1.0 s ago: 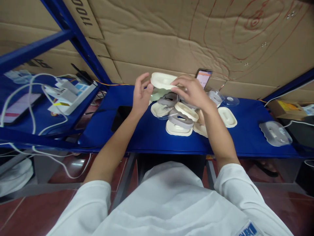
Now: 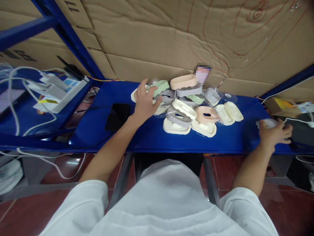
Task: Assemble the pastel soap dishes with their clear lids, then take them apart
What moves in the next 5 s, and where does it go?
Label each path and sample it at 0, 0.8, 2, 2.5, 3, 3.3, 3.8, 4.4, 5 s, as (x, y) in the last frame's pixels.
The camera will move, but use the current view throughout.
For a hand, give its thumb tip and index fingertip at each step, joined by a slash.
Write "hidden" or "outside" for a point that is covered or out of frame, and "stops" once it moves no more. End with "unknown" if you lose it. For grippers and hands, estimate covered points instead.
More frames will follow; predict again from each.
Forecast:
grey soap dish insert: (267, 125) (185, 109) (157, 86) (171, 91) (177, 107) (183, 109) (224, 110) (225, 107) (225, 105)
cream soap dish base: hidden hidden hidden hidden hidden hidden (158, 98) (157, 94) (148, 85)
clear lid with sticker: (270, 123) (186, 105) hidden hidden hidden hidden hidden hidden hidden
left hand: (166, 98)/(157, 88) (180, 124)/(176, 90) (163, 93)/(145, 74) (167, 103)/(152, 72) (169, 122)/(172, 86) (176, 125)/(176, 92) (158, 88)/(151, 83) (151, 85)/(143, 80) (136, 76)/(134, 75)
right hand: (257, 117)/(267, 116) (180, 120)/(184, 103) unknown

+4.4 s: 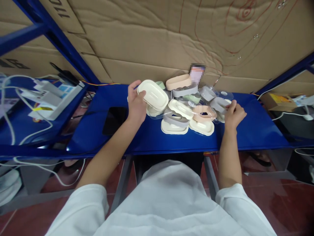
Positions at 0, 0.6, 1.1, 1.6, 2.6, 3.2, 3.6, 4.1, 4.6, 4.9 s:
cream soap dish base: (153, 96) (144, 87) (124, 87) (122, 89) (128, 93) stops
cream soap dish base: (175, 128) (175, 128) (175, 128) (175, 128) (175, 128) (175, 128) (175, 128) (175, 134) (175, 138) (177, 136)
cream soap dish base: (181, 109) (181, 109) (181, 109) (181, 109) (181, 109) (181, 109) (181, 109) (179, 109) (180, 112) (186, 116)
left hand: (146, 87)/(138, 83) (131, 80)/(129, 79) (118, 79)/(110, 86) (123, 94)/(115, 86) (128, 93)/(117, 89) (160, 111)/(164, 110) (170, 137)/(172, 135) (169, 136)/(174, 127) (172, 143)/(174, 140) (175, 142)/(175, 140)
right hand: (238, 100)/(228, 107) (222, 99)/(216, 100) (213, 90)/(209, 87) (208, 85)/(200, 76) (199, 115)/(196, 106) (193, 116)/(190, 113) (186, 126)/(185, 124) (187, 121)/(185, 116) (189, 119)/(189, 115) (194, 120)/(194, 117)

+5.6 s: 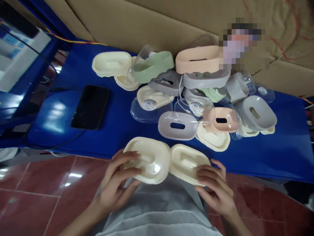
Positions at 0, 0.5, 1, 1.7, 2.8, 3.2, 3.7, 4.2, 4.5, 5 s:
clear lid with sticker: (192, 110) (192, 110) (192, 110) (192, 110) (171, 143) (172, 143) (169, 146) (231, 151) (308, 147) (302, 147)
cream soap dish base: (147, 159) (135, 146) (130, 137) (130, 137) (130, 137) (130, 137) (130, 137) (129, 136) (134, 135) (155, 137)
cream soap dish base: (190, 165) (177, 150) (175, 150) hidden hidden hidden hidden hidden hidden hidden
grey soap dish insert: (178, 126) (178, 126) (177, 123) (172, 139) (169, 145) (170, 146) (168, 148) (224, 146) (303, 146) (298, 147)
left hand: (138, 173)/(140, 171) (136, 159)/(135, 159) (165, 162)/(166, 161) (158, 155)/(165, 152) (161, 159)/(162, 156) (164, 160)/(167, 150) (161, 161)/(162, 151) (145, 159)/(148, 156) (143, 148)/(147, 140) (152, 151)/(159, 145)
right hand: (197, 182)/(197, 182) (183, 169)/(182, 166) (191, 138)/(188, 129) (181, 160)/(179, 152) (183, 164)/(178, 145) (182, 164)/(181, 148) (182, 163)/(178, 152) (218, 164)/(247, 162) (274, 152)/outside (257, 130)/(269, 118)

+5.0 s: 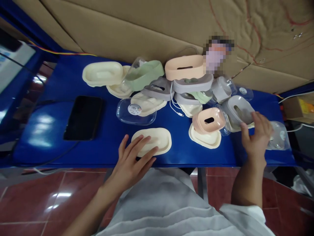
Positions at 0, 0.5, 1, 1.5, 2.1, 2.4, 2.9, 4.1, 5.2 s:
grey soap dish insert: (240, 111) (184, 136) (162, 136) (162, 136) (163, 136) (163, 136) (162, 136) hidden (264, 102)
cream soap dish base: (152, 142) (162, 142) hidden hidden hidden hidden hidden hidden hidden
clear lid with sticker: (136, 111) (136, 111) (136, 111) (136, 111) (163, 133) (163, 133) (163, 134) hidden (266, 100)
peach soap dish insert: (209, 121) (209, 121) (209, 121) (209, 121) (209, 121) (209, 121) (209, 121) (209, 121) (168, 141)
left hand: (150, 155)/(156, 148) (151, 154)/(156, 142) (149, 150)/(150, 138) (130, 139)/(140, 127) (158, 148)/(163, 142) (155, 150)/(159, 132) (154, 149)/(160, 131) (154, 147)/(159, 140) (152, 153)/(163, 148)
right hand: (241, 125)/(250, 114) (195, 158)/(192, 152) (171, 156)/(168, 150) (171, 153)/(165, 145) (173, 150)/(183, 130) (173, 150)/(174, 132) (175, 150)/(175, 135) unknown

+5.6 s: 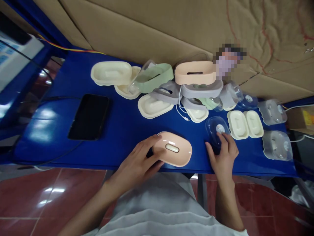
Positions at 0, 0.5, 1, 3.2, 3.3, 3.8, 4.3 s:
peach soap dish insert: (172, 148) (176, 153) (176, 153) hidden (287, 129) stops
clear lid with sticker: (218, 130) (183, 148) (176, 151) hidden (290, 128) stops
cream soap dish base: (155, 105) (155, 105) (155, 105) (155, 105) (155, 105) (169, 129) (170, 130)
left hand: (160, 159)/(165, 152) (161, 164)/(164, 144) (161, 163)/(165, 142) (160, 149)/(166, 141) (158, 135)/(163, 126) (162, 139)/(166, 139) (166, 142)/(162, 141)
right hand: (208, 143)/(219, 131) (191, 161)/(195, 148) (179, 167)/(182, 155) unknown

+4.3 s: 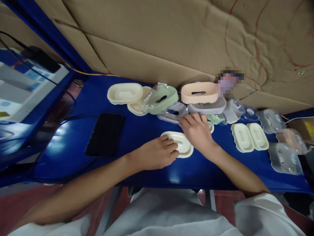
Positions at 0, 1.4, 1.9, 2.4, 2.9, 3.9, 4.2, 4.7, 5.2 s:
peach soap dish insert: (199, 92) (199, 92) (199, 92) (199, 92) (199, 92) (199, 92) (199, 92) (199, 92) (185, 102)
grey soap dish insert: (173, 113) (182, 148) (183, 151) (187, 145) (187, 145) (191, 166) (218, 171) (275, 169) (289, 179)
clear lid with sticker: hidden (161, 123) (161, 123) (185, 141) (185, 142) (191, 162) (220, 169) (278, 169) (294, 178)
left hand: (174, 157)/(171, 156) (179, 161)/(180, 145) (157, 134)/(167, 126) (176, 153)/(185, 144) (178, 157)/(190, 143) (179, 169)/(190, 160) (176, 164)/(188, 155) (178, 159)/(185, 154) (176, 127)/(185, 119)
right hand: (181, 123)/(178, 119) (186, 161)/(182, 156) (189, 162)/(185, 157) (189, 155)/(189, 140) (190, 154)/(189, 143) (189, 170)/(189, 155) (216, 181)/(221, 168) (260, 171)/(286, 170) (202, 139)/(200, 130)

